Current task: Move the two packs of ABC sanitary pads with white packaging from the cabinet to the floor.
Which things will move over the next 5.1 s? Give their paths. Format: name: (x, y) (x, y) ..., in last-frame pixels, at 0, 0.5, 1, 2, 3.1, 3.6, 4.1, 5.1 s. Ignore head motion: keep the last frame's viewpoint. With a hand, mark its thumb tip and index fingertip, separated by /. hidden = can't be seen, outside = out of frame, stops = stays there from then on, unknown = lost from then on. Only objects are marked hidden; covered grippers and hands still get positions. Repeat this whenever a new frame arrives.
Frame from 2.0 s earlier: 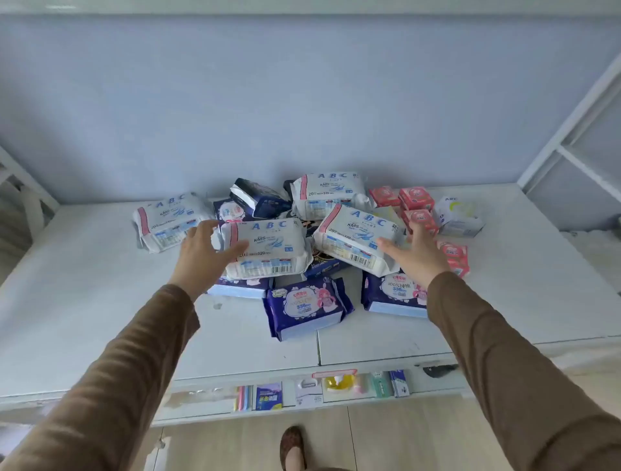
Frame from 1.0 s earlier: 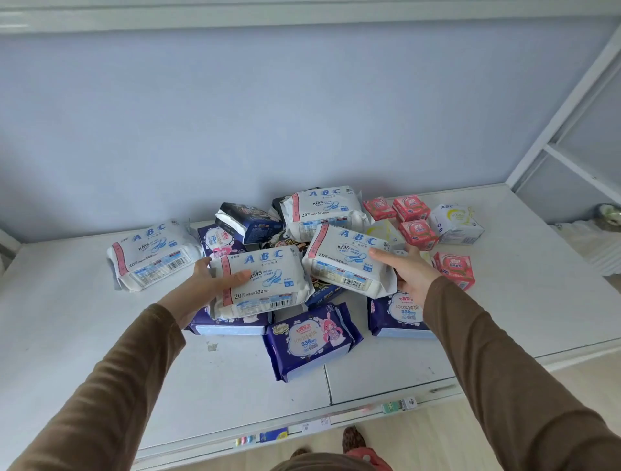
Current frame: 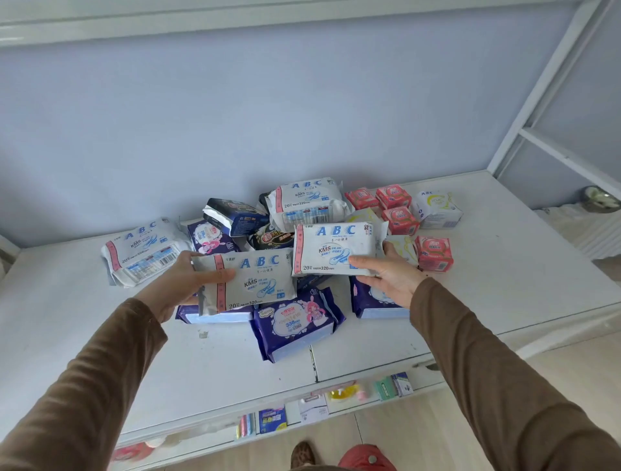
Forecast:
white ABC sanitary pad pack: (247, 280) (267, 307) outside outside (205, 470) (207, 464) stops
white ABC sanitary pad pack: (337, 249) (422, 308) outside outside outside outside stops
left hand: (235, 274)/(214, 259) (253, 328)/(217, 292) outside outside outside/(189, 465) outside/(187, 458) outside outside
right hand: (348, 264)/(362, 242) (426, 335)/(420, 286) outside/(408, 449) outside outside outside outside outside

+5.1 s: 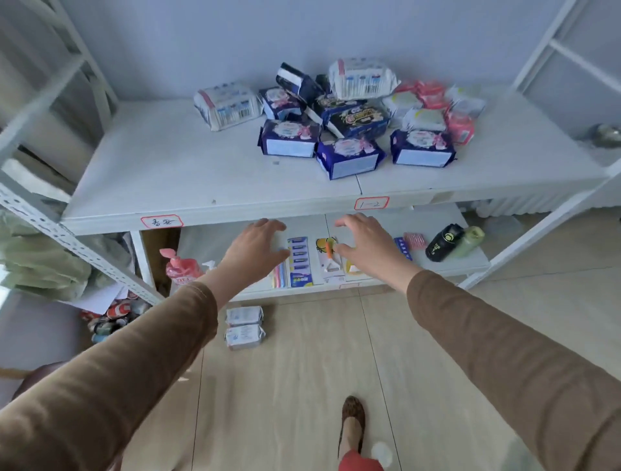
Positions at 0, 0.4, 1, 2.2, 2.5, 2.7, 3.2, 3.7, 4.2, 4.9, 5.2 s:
white ABC sanitary pad pack: (228, 105) (228, 105) (239, 93) (235, 106) (238, 109) (239, 110) (222, 105) (214, 224) (196, 340) (244, 359) (246, 353)
white ABC sanitary pad pack: (362, 79) (362, 79) (350, 69) (346, 94) (337, 102) (328, 102) (319, 105) (297, 246) (231, 380) (243, 387) (245, 380)
left hand: (287, 249)/(284, 226) (304, 163)/(290, 142) (236, 95)/(221, 82) (231, 108)/(210, 97) (238, 118)/(217, 108) (239, 122)/(219, 110) (220, 127)/(193, 104) (202, 253)/(178, 219) (179, 365)/(173, 328) (231, 372)/(229, 348) (233, 366)/(231, 345)
right hand: (337, 244)/(337, 225) (365, 150)/(366, 135) (352, 58)/(361, 54) (355, 95)/(376, 68) (352, 115)/(374, 83) (339, 121)/(343, 97) (328, 124)/(336, 101) (317, 268)/(313, 225) (245, 400)/(252, 363) (256, 396)/(257, 377) (257, 389)/(260, 370)

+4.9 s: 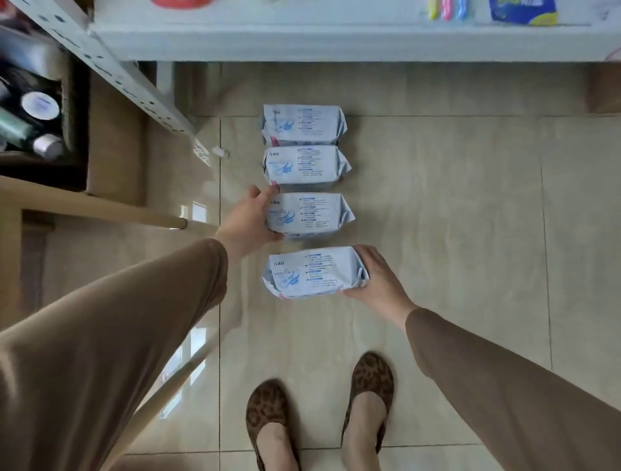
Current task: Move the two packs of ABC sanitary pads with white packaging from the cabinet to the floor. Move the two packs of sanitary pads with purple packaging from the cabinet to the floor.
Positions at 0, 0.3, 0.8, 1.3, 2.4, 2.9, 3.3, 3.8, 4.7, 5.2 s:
white ABC sanitary pad pack: (308, 214) (307, 202) (304, 196) (313, 199) stops
white ABC sanitary pad pack: (314, 272) (308, 252) (304, 236) (312, 240) stops
left hand: (282, 238)/(275, 188) (282, 224)/(277, 183) (274, 217)/(268, 181) (273, 251)/(267, 206) unknown
right hand: (341, 291)/(342, 254) (331, 270)/(337, 238) (326, 256)/(337, 227) (415, 263)/(418, 215) unknown

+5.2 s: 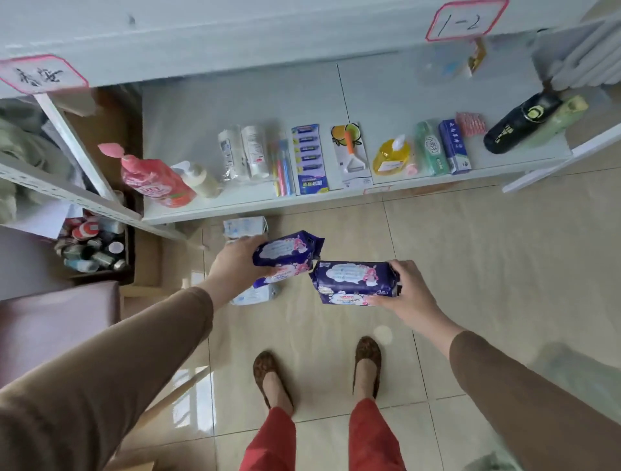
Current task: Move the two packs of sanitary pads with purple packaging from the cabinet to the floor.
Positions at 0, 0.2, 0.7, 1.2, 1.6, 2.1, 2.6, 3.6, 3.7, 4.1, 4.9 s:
purple sanitary pad pack: (287, 255) (286, 252) (298, 230) (296, 219) stops
purple sanitary pad pack: (355, 282) (325, 281) (307, 257) (295, 239) stops
left hand: (278, 269)/(271, 246) (276, 264)/(270, 246) (284, 238)/(284, 223) (281, 227)/(282, 212) (276, 229)/(279, 210) (280, 254)/(281, 233) (313, 225)/(313, 179) outside outside outside outside
right hand: (366, 302)/(377, 273) (334, 296)/(343, 275) (320, 267)/(322, 254) (308, 245)/(307, 233) (307, 245)/(311, 226) (330, 253)/(331, 233) (383, 226)/(389, 185) outside outside outside outside

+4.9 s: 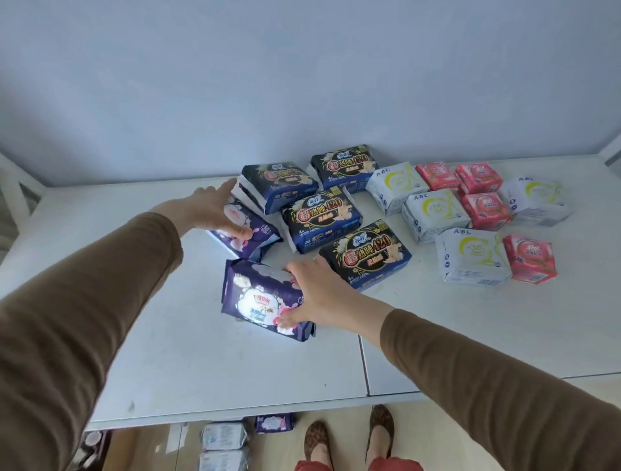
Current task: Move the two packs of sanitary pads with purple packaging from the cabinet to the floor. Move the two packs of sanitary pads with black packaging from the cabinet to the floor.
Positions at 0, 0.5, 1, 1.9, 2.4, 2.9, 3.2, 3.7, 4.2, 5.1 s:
purple sanitary pad pack: (243, 228) (227, 264) (240, 440) outside (275, 461) (275, 445) (271, 449) (276, 446) stops
purple sanitary pad pack: (267, 299) (267, 312) outside outside outside outside (274, 466) stops
left hand: (254, 236)/(238, 181) (214, 281)/(206, 246) (215, 465)/(202, 410) outside (258, 467)/(262, 447) (262, 455)/(261, 434) (253, 456)/(254, 439) outside outside (358, 366)/(341, 321)
right hand: (277, 323)/(287, 277) (290, 346)/(296, 297) outside outside outside outside/(290, 466) outside/(289, 456) outside outside (435, 341)/(442, 301)

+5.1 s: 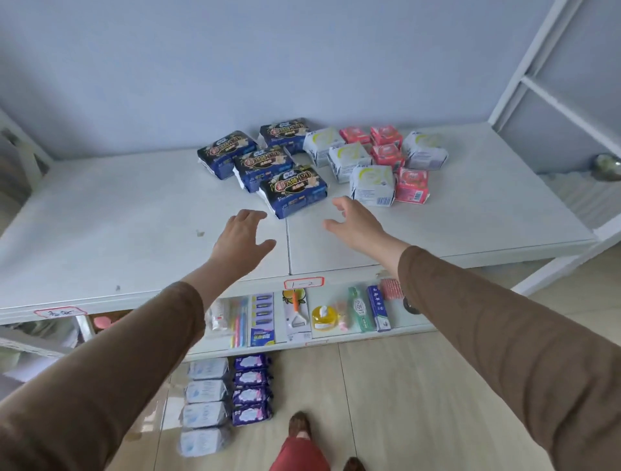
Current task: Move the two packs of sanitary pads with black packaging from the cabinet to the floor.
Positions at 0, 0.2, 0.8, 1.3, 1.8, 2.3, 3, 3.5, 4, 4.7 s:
black sanitary pad pack: (263, 166) (263, 166) (267, 168) (272, 170) (286, 246) (268, 387) (272, 395) (294, 364) (289, 358) (287, 362)
black sanitary pad pack: (294, 189) (294, 189) (296, 196) (296, 205) (331, 297) (328, 424) (296, 426) (304, 394) (291, 376) (287, 378)
left hand: (272, 239)/(263, 213) (260, 203)/(248, 183) (258, 168)/(240, 156) (264, 182)/(255, 163) (275, 266)/(263, 244) (253, 401)/(248, 379) (260, 402)/(262, 389) (280, 368)/(283, 356) (273, 366)/(281, 348) (264, 395)/(271, 373)
right hand: (324, 219)/(335, 200) (313, 189)/(327, 179) (301, 194)/(314, 178) (313, 211)/(308, 191) (359, 308)/(341, 275) (352, 433)/(341, 402) (308, 437)/(312, 418) (313, 404)/(316, 390) (302, 385)/(303, 372) (310, 400)/(310, 384)

